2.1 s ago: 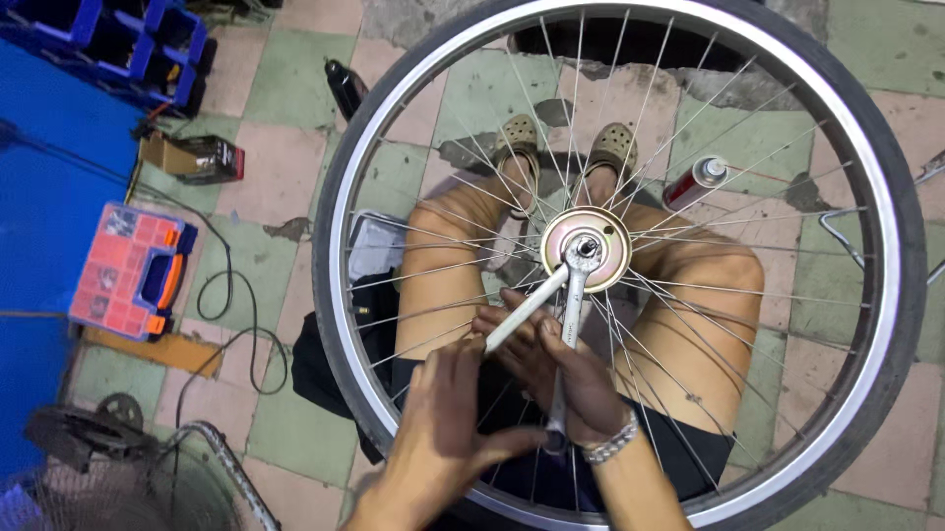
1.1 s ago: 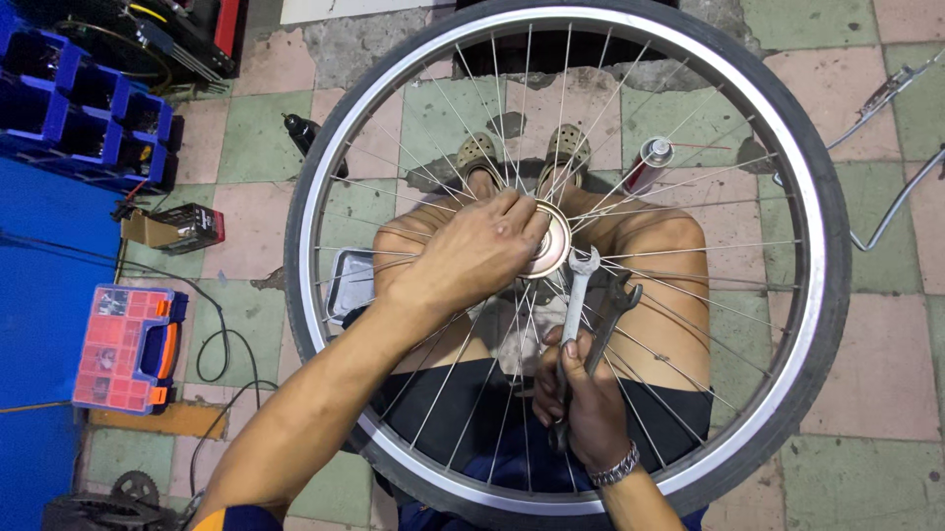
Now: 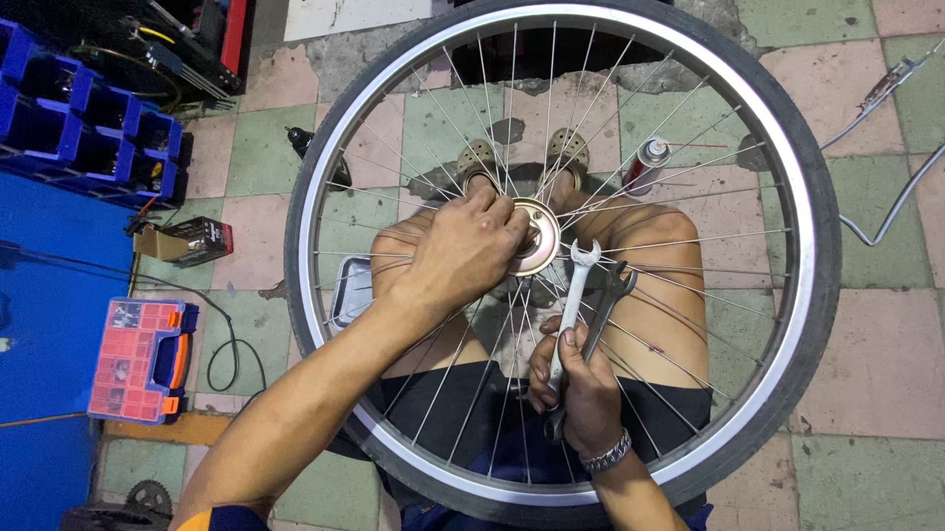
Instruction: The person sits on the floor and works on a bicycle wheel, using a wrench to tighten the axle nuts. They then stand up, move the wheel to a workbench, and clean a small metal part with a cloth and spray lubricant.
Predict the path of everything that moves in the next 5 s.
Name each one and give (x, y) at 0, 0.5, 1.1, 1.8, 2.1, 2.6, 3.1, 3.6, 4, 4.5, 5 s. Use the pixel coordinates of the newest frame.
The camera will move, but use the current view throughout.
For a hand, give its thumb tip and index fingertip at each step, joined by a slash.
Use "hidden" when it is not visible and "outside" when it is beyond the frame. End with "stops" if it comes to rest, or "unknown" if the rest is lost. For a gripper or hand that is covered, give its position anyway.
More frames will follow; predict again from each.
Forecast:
bicycle wheel: (554, 254) (554, 254) (554, 254) (554, 254) (554, 254) (554, 254) (554, 254) (505, 280) (516, 272) (479, 248) (543, 120)
silver open-end wrench: (573, 299) (571, 300) (570, 297) (569, 300) (568, 298) (569, 298) (515, 333) (321, 412) (353, 400) hidden hidden
dark steel wrench: (600, 322) (596, 321) (595, 317) (594, 318) (593, 318) (591, 318) (514, 315) (300, 401) hidden hidden hidden
left hand: (512, 240)/(510, 220) (506, 235)/(513, 213) (516, 234)/(493, 235) (514, 235)/(526, 208) (508, 229)/(486, 222) (502, 230)/(492, 218) (523, 373)/(509, 322) (312, 394)/(328, 402) (367, 382)/(356, 381) (223, 421)/(221, 324) (195, 111)/(244, 30)
right hand: (572, 329)/(542, 329) (568, 332)/(543, 330) (568, 330)/(543, 328) (567, 332)/(541, 331) (566, 331)/(540, 330) (565, 331)/(541, 331) (505, 382)/(496, 348) (328, 476)/(319, 447) (353, 463)/(340, 450) outside/(281, 415) (386, 289)/(386, 237)

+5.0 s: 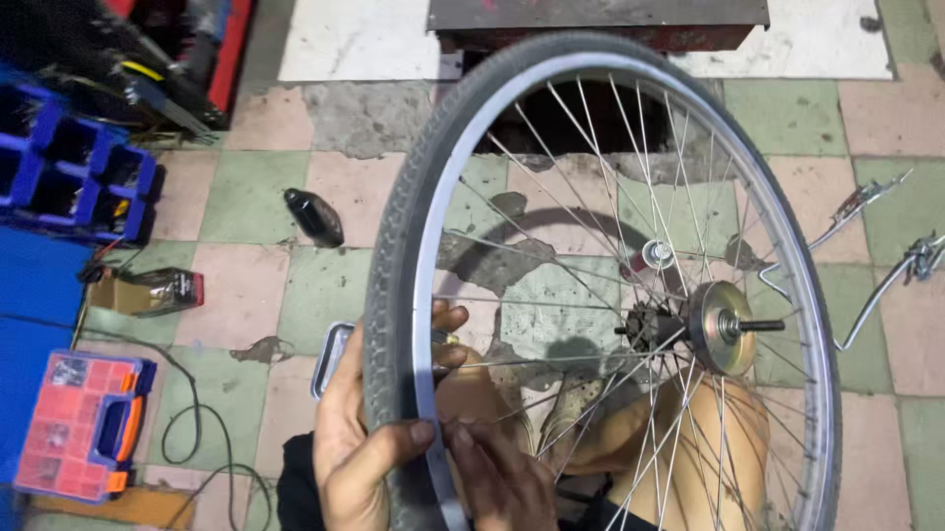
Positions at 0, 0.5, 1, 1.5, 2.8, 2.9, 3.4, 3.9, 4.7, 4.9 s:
bicycle wheel: (620, 324) (642, 280) (614, 55) outside outside outside outside outside outside outside
left hand: (426, 429)/(421, 299) (728, 271)/(555, 157) unknown
right hand: (476, 462)/(477, 412) (691, 522)/(736, 274) unknown

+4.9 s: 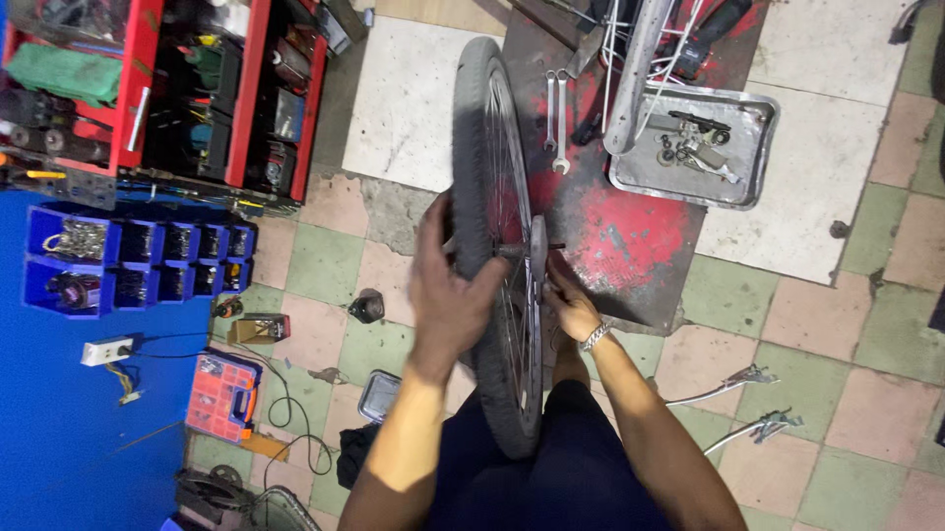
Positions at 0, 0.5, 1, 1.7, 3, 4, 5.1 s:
bicycle wheel: (499, 251) (411, 272) (436, 265) (344, 234) (336, 213) (258, 176) (258, 176)
round band brake cover: (537, 251) (468, 263) (447, 241) (378, 213) (369, 213) (294, 166) (294, 166)
left hand: (497, 256)/(445, 189) (304, 273)/(298, 284) (296, 310)/(299, 322) (190, 223)/(178, 229) (259, 212)/(227, 198) (423, 308)/(424, 297) (378, 445)/(381, 423)
right hand: (543, 285)/(548, 257) (530, 349)/(508, 358) (573, 294)/(567, 308) (417, 296)/(411, 305) (411, 261)/(409, 269) (485, 330)/(484, 318) (453, 485)/(451, 465)

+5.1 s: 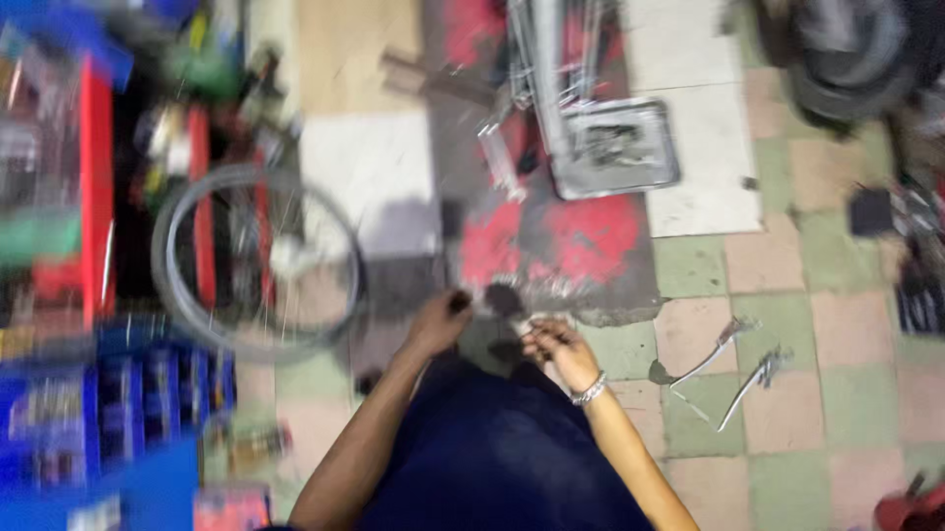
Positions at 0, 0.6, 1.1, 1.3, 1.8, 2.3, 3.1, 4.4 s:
silver open-end wrench: hidden (458, 503) (458, 503) (458, 503) (458, 503) (465, 480) (428, 527) (501, 214)
open jar of yellow grease: hidden (464, 431) (464, 431) (464, 431) (453, 416) (485, 365) (500, 351) (716, 146)
black cloth: (427, 481) (427, 481) (427, 481) (427, 481) (427, 481) (427, 481) (436, 457) (537, 213)
left hand: (471, 310)/(467, 298) (521, 347)/(513, 348) (511, 380)/(501, 396) (486, 396)/(475, 427) (458, 399)/(436, 431) (457, 438)/(449, 455) (422, 490)/(424, 496) (515, 193)/(519, 207)
right hand: (547, 335)/(538, 325) (541, 314)/(535, 318) (523, 329)/(524, 335) (512, 361)/(509, 364) (515, 377)/(510, 361) (490, 378)/(472, 354) (502, 364)/(489, 336) (700, 154)/(722, 119)

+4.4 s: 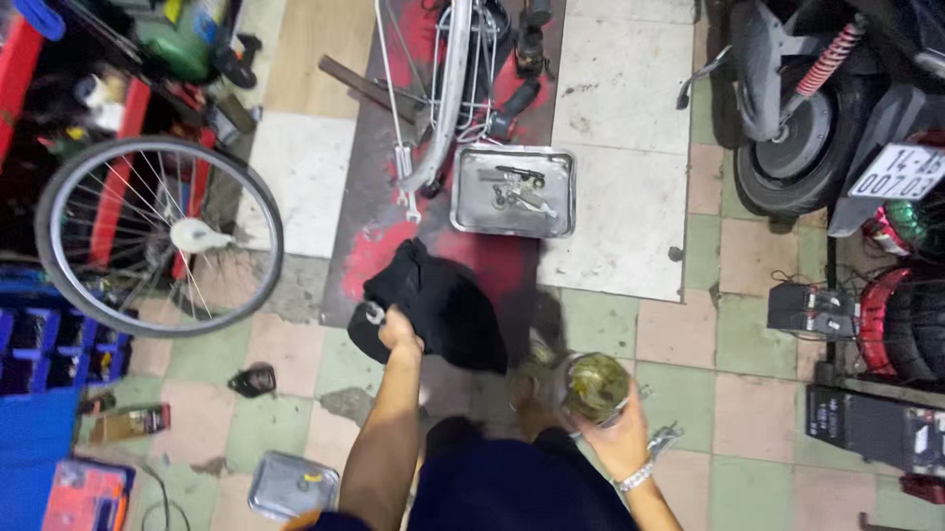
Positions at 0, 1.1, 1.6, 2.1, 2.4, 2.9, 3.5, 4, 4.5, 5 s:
silver open-end wrench: (378, 317) (476, 172) (348, 100) (271, 23) (271, 23) (271, 23) (271, 23) (271, 23) (327, 58) (344, 26)
open jar of yellow grease: (595, 386) (565, 108) (406, 123) (363, 149) (368, 160) (385, 164) (355, 111) (318, 79) (347, 4) (347, 4)
black cloth: (431, 310) (377, 353) stops
metal tray of small parts: (512, 192) (512, 192) (512, 192) (512, 192) (371, 227) (374, 211) (392, 199) (392, 199) (378, 168) (365, 108)
orange and black impact driver: (532, 44) (532, 44) (532, 44) (532, 44) (532, 44) (532, 44) (294, 17) (308, 18) outside outside
left hand: (396, 305)/(402, 313) (474, 228)/(480, 224) (404, 182)/(405, 178) (372, 179)/(370, 187) (395, 203)/(380, 215) (401, 183)/(382, 201) (382, 114)/(353, 135) (375, 114)/(348, 138) (442, 180)/(431, 190) (440, 173)/(428, 185)
right hand: (566, 406)/(606, 367) (561, 123)/(568, 73) (404, 125)/(389, 95) (363, 149)/(343, 125) (370, 158)/(346, 137) (416, 143)/(400, 111) (381, 121)/(370, 103) (382, 106)/(380, 93) (434, 138)/(414, 135) (438, 128)/(425, 121)

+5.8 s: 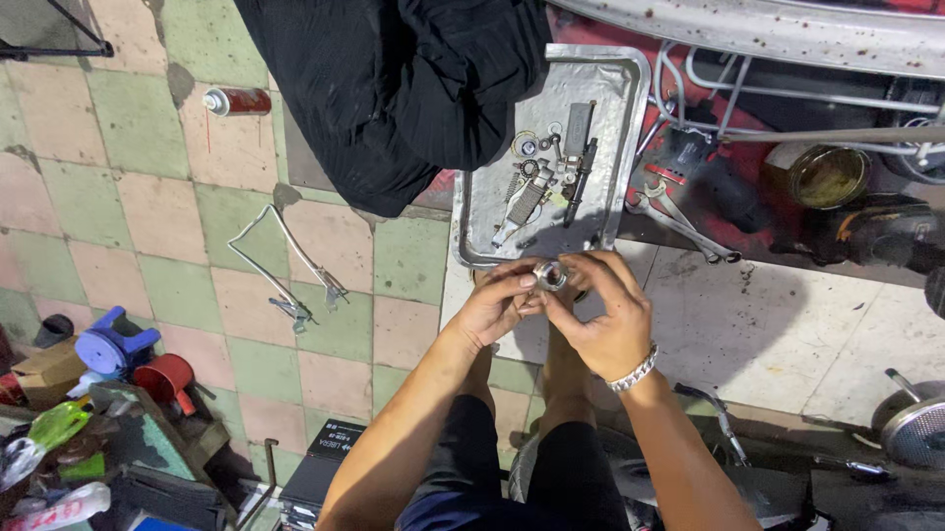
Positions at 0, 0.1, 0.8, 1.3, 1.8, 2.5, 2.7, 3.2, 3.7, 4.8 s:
black cloth: (399, 89) (399, 89) (399, 89) (399, 89) (399, 89) (464, 129) (463, 190) outside outside outside
metal tray of small parts: (549, 159) (549, 159) (596, 148) (597, 152) (638, 296) stops
small metal bearing cup: (549, 274) (571, 270) (645, 259) (647, 254) (636, 283) (572, 350) (543, 372) (452, 459) (308, 500) outside
left hand: (529, 280)/(545, 265) (538, 278)/(558, 264) (527, 193)/(521, 166) (534, 184)/(537, 162) (565, 256)/(567, 220) (419, 247)/(423, 251) (427, 276)/(431, 272) (349, 476)/(363, 450) (289, 496)/(301, 484) (316, 481)/(324, 461)
right hand: (554, 297)/(572, 261) (569, 289)/(585, 258) (678, 261)/(628, 264) (675, 252)/(628, 267) (667, 284)/(631, 289) (588, 368)/(576, 332) (564, 388)/(548, 350) (472, 471)/(455, 432) outside/(308, 479) outside

